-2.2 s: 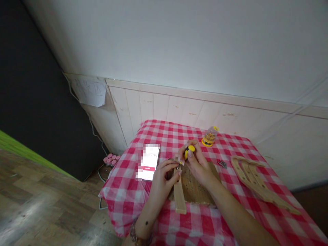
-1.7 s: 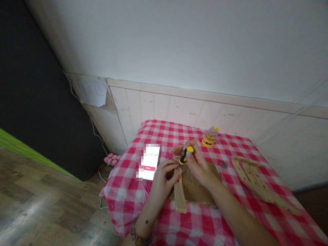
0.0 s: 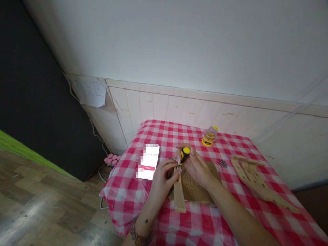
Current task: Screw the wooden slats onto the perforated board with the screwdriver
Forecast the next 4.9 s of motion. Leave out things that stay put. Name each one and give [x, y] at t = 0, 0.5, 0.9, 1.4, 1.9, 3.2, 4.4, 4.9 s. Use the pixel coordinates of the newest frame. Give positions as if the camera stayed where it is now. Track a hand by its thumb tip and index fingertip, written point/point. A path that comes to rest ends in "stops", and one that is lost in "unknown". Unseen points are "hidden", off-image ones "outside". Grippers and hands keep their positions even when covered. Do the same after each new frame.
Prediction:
yellow and black screwdriver: [184, 156] [187, 153] [183, 158] [187, 154] [190, 156] [185, 155] [192, 154] [184, 157]
right hand: [189, 149]/[175, 149] [188, 151]/[184, 149] [187, 154]/[180, 153] [195, 144]/[181, 143] [188, 151]/[192, 151] [191, 148]/[182, 150] [189, 148]/[192, 150] [187, 153]/[181, 151]

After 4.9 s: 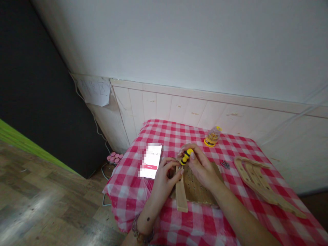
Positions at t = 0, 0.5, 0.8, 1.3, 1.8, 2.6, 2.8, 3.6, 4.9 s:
right hand: [190, 152]/[183, 151] [199, 145]/[188, 146] [190, 153]/[189, 151] [196, 145]/[183, 145] [190, 152]/[190, 151] [197, 146]/[188, 147] [194, 148]/[182, 149] [193, 149]/[183, 149] [192, 151]/[193, 151]

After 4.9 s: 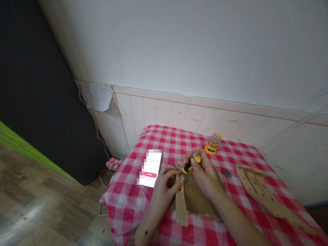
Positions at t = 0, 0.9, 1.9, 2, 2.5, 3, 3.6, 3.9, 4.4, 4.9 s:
right hand: [192, 159]/[194, 159] [192, 158]/[194, 160] [201, 157]/[183, 156] [199, 155]/[179, 156] [189, 161]/[191, 163] [191, 158]/[182, 159] [193, 157]/[186, 157] unknown

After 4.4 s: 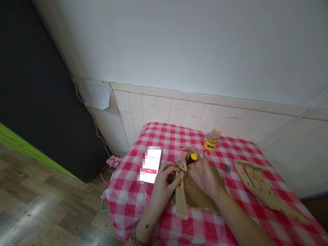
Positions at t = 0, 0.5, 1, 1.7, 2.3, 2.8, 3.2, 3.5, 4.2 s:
yellow and black screwdriver: [190, 161] [186, 163] [189, 162] [189, 163] [187, 163] [190, 163] [185, 166] stops
right hand: [201, 151]/[186, 156] [191, 157]/[185, 157] [190, 159]/[186, 157] [190, 157]/[190, 157] [191, 158]/[181, 159] [200, 152]/[181, 156] [190, 161]/[181, 162] [190, 159]/[189, 158] [189, 160]/[183, 161]

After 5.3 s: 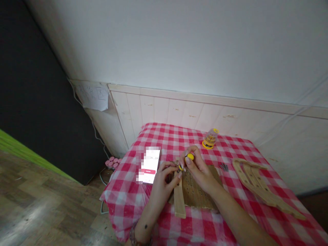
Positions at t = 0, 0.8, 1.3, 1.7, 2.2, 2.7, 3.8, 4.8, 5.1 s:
left hand: [180, 172]/[180, 171] [181, 172]/[181, 171] [178, 172]/[182, 170] [177, 175]/[181, 172] [172, 175]/[176, 163] [171, 175]/[172, 156] [175, 174]/[178, 156] [175, 174]/[179, 158] [174, 175]/[179, 159]
right hand: [186, 157]/[184, 157] [191, 155]/[184, 159] [185, 159]/[177, 160] [185, 159]/[184, 159] [190, 155]/[177, 159] [195, 148]/[185, 156] [185, 160]/[184, 158] [185, 159]/[180, 160] [186, 156]/[174, 158]

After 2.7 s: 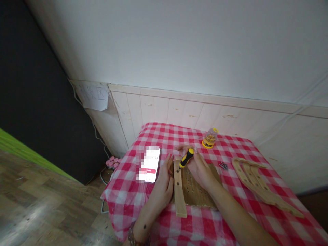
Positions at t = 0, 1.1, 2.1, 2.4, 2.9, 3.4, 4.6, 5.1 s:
yellow and black screwdriver: [187, 158] [184, 162] [186, 161] [182, 162] [182, 162] [184, 160] [180, 165] [183, 161]
left hand: [171, 174]/[172, 156] [175, 173]/[177, 156] stops
right hand: [194, 148]/[185, 155] [185, 159]/[183, 157] [185, 158]/[180, 159] [186, 155]/[174, 157] [184, 159]/[181, 159] [188, 153]/[173, 155] [183, 162]/[175, 162] [185, 160]/[176, 159]

